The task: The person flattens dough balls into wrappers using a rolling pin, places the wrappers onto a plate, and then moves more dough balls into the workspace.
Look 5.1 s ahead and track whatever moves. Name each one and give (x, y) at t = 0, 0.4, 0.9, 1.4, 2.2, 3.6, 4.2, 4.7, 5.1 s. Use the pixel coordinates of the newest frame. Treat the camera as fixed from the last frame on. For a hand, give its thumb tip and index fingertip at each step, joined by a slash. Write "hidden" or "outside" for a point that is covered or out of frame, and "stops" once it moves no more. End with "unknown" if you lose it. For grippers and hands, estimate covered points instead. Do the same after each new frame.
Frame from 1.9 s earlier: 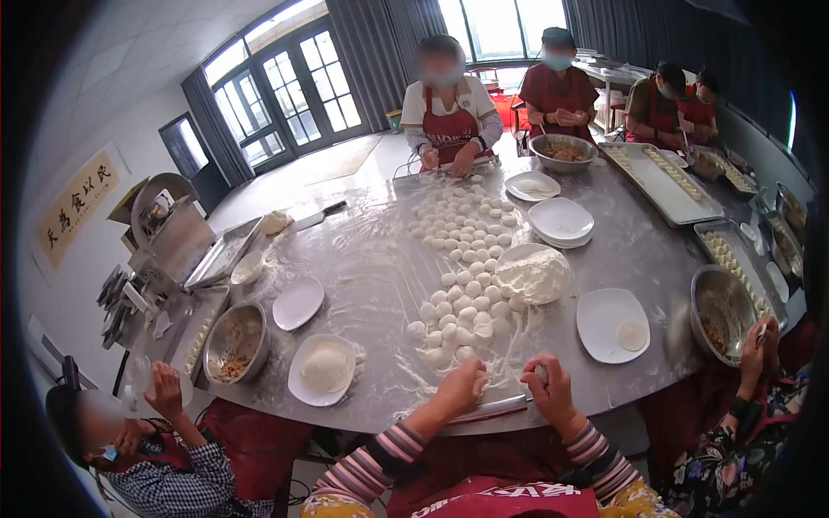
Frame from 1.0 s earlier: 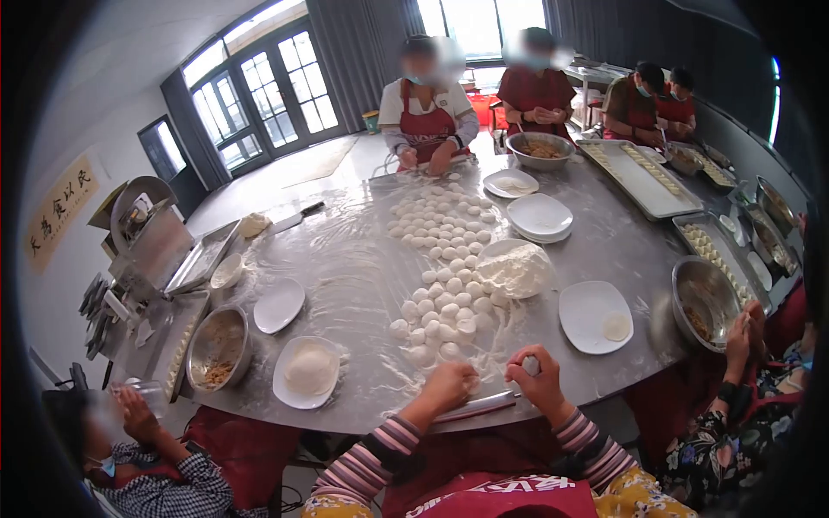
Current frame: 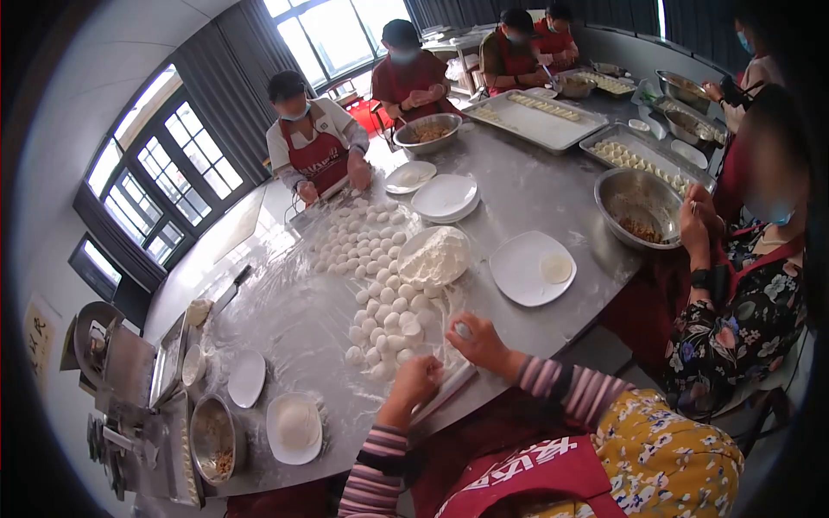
left hand: (439, 371)/(436, 371) (434, 369)/(431, 367) (434, 372)/(432, 371) (421, 374)/(419, 372) (289, 386)/(288, 384) (430, 375)/(426, 375) stops
right hand: (448, 335)/(454, 325) (442, 333)/(449, 322) (451, 339)/(459, 327) (468, 341)/(472, 338) (471, 332)/(473, 322) (439, 334)/(446, 321) (457, 347)/(464, 335) (459, 350)/(466, 337) (453, 336)/(454, 330)

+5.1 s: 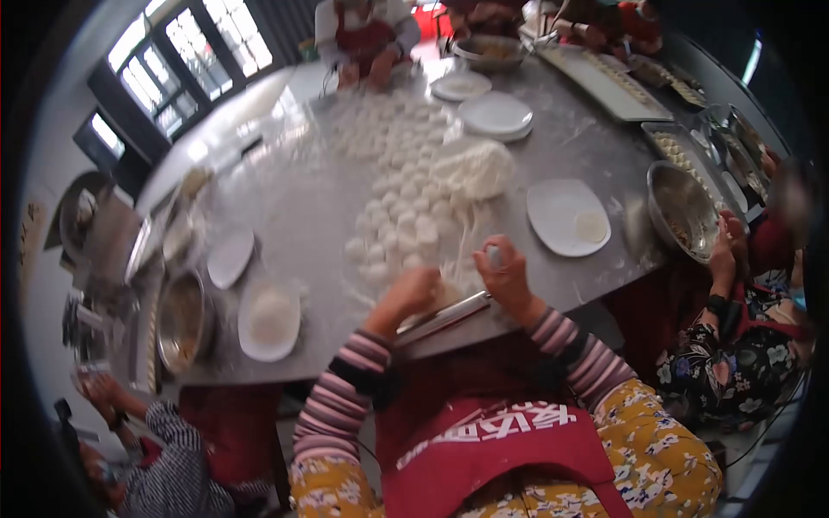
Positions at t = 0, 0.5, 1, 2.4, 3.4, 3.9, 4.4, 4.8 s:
steel rolling pin with handle: (444, 317) (437, 316) (438, 316) (440, 335) (448, 328) (443, 318) (438, 314) (444, 321)
white dough piece: (443, 295) (449, 294) (450, 292) (271, 316) stops
white dough piece: hidden hidden hidden (424, 288) (446, 303) (440, 298) (438, 283) (439, 293)
left hand: (438, 290)/(434, 288) (437, 285)/(437, 284) (437, 294)/(433, 292) (425, 285)/(420, 278) (440, 295)/(436, 291) (437, 292)/(435, 288) (437, 289)/(434, 288) (434, 291)/(429, 291)
right hand: (476, 256)/(481, 250) (472, 250)/(483, 243) (476, 251)/(485, 243) (487, 280)/(500, 274) (480, 265)/(494, 255) (473, 257)/(487, 245) (461, 244)/(474, 231) (467, 257)/(480, 242)

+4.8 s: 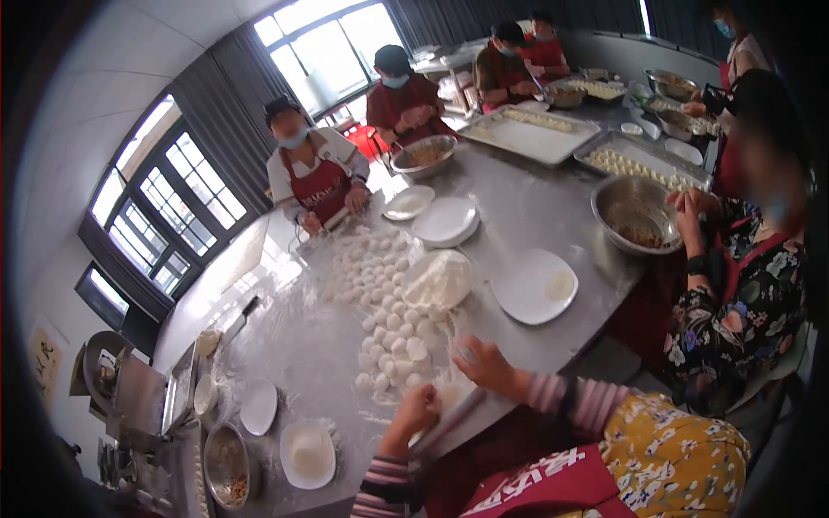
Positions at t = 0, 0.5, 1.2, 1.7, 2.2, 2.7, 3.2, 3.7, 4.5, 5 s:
white dough piece: (446, 395) (441, 391) (449, 394) (449, 399) (447, 387) (315, 435) (308, 440) stops
white dough piece: hidden hidden hidden hidden hidden hidden (402, 373) (410, 371) (444, 398) (450, 399)
left hand: (437, 396)/(434, 397) (436, 396)/(433, 397) (439, 394)/(437, 391) (436, 395)/(435, 393) (434, 396)/(431, 398) (309, 432)/(304, 424) (425, 386)/(420, 371) (418, 385)/(417, 377) (437, 392)/(436, 391) (439, 397)/(437, 397)
right hand: (451, 361)/(457, 346) (445, 354)/(452, 340) (450, 359)/(457, 344) (454, 362)/(457, 354) (444, 350)/(447, 342) (477, 364)/(480, 358) (476, 359)/(479, 355) (475, 363)/(479, 359) (452, 356)/(456, 345) (458, 366)/(464, 353)

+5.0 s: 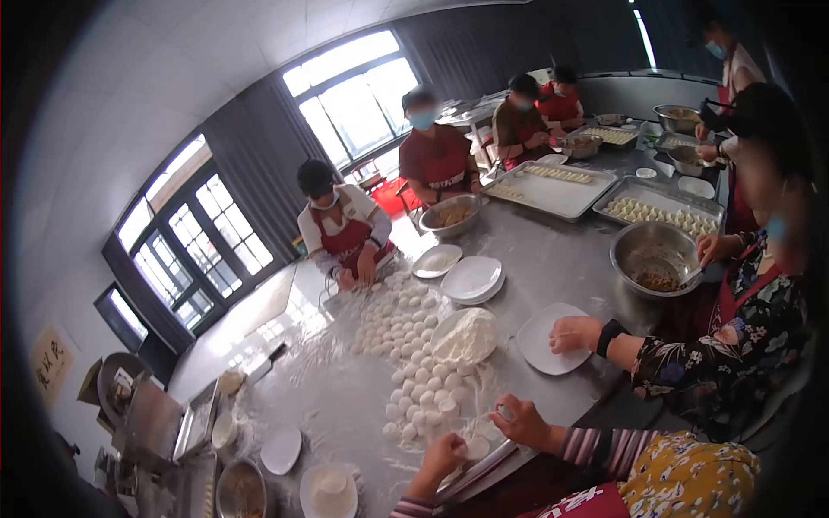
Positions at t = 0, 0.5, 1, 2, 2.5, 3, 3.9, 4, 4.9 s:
steel rolling pin with handle: (477, 467) (477, 467) (472, 464) (466, 460) (470, 457) (456, 458) (466, 479) (464, 478) (469, 461)
white dough piece: (475, 448) (473, 447) (470, 446) (464, 442) (470, 436) (463, 440) (342, 479) (330, 482) (330, 482)
left hand: (465, 446)/(463, 446) (462, 448)/(458, 446) (463, 449)/(461, 447) (464, 444)/(460, 443) (468, 434)/(465, 435) (455, 443)/(455, 441) (338, 461)/(331, 457) (372, 441)/(367, 440) (463, 441)/(460, 440)
right hand: (486, 416)/(491, 404) (483, 412)/(489, 401) (479, 411)/(486, 397) (468, 400)/(474, 389) (468, 398)/(472, 386) (460, 396)/(464, 387) (497, 417)/(502, 409) (496, 416)/(501, 409) (475, 406)/(480, 397)

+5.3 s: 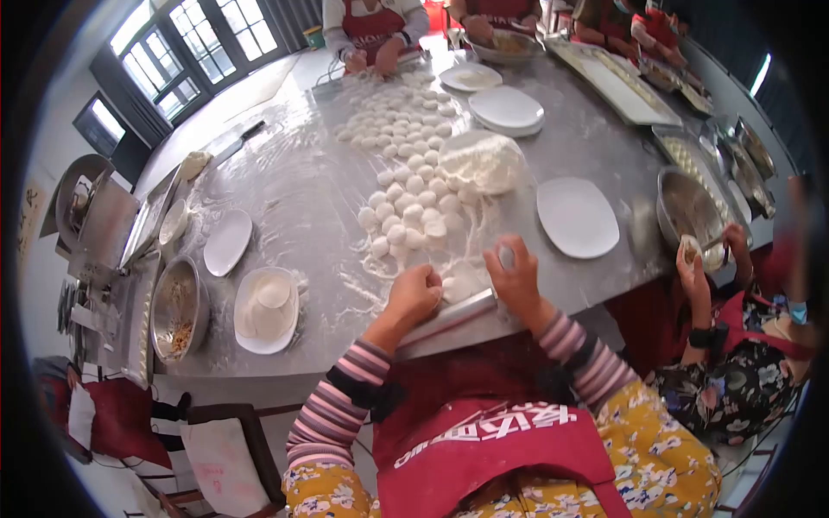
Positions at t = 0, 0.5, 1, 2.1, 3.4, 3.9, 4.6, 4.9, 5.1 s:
steel rolling pin with handle: (448, 317) (443, 312) (439, 304) (449, 320) (444, 333) (445, 329) (433, 331) (436, 329) (439, 328)
white dough piece: (456, 287) (443, 287) (443, 275) (448, 290) (449, 303) (444, 303) (269, 303) stops
white dough piece: hidden hidden hidden hidden hidden hidden (379, 246) (383, 242) (430, 274)
left hand: (437, 281)/(435, 280) (444, 288)/(437, 285) (445, 280)/(442, 276) (441, 291)/(438, 288) (437, 286)/(436, 287) (428, 298)/(425, 292) (345, 251)/(337, 250) (392, 249)/(382, 237) (432, 275)/(431, 268)
right hand: (485, 252)/(498, 242) (473, 244)/(488, 231) (469, 237)/(483, 225) (476, 256)/(490, 243) (495, 267)/(507, 259) (499, 267)/(508, 264) (499, 267)/(509, 263) (496, 269)/(508, 263) (492, 264)/(504, 259)

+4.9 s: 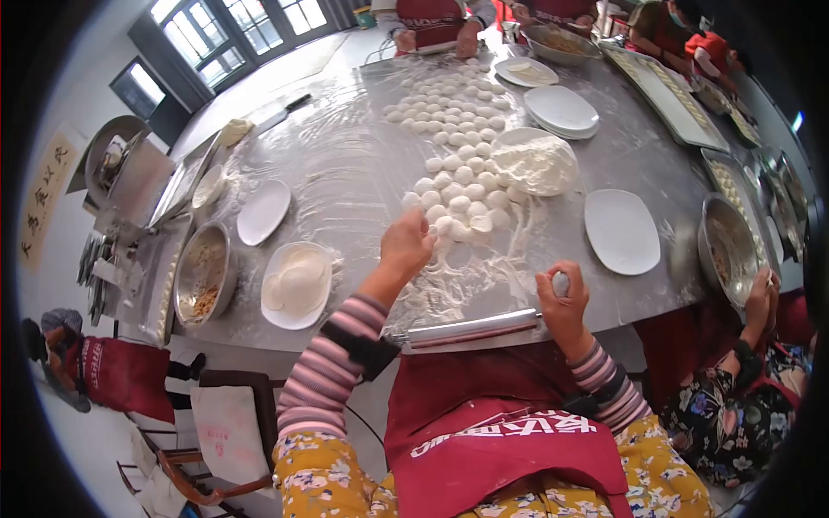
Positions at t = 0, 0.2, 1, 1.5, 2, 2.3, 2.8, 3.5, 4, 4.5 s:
steel rolling pin with handle: (471, 328) (474, 327) (479, 314) (477, 317) (479, 300) (481, 324) (484, 314) (483, 315) (479, 327) (491, 329)
white dough piece: (426, 231) (471, 270) (486, 291) (490, 288) (492, 275) (493, 294) (496, 288) (499, 286) (485, 297) (493, 301)
left hand: (435, 239)/(426, 225) (473, 271)/(473, 264) (480, 278)/(477, 276) (478, 283)/(475, 281) (483, 280)/(481, 276) (482, 287)/(481, 284) (488, 289)/(484, 285) (488, 279)/(485, 275) (481, 281)/(481, 278) (493, 286)/(491, 281)
right hand: (541, 274)/(554, 271) (538, 269)/(550, 266) (529, 249)/(541, 241) (528, 246)/(541, 237) (518, 231)/(530, 221) (532, 256)/(546, 247) (529, 250)/(543, 242) (530, 252)/(543, 247) (536, 264)/(549, 257) (535, 285)/(549, 278)

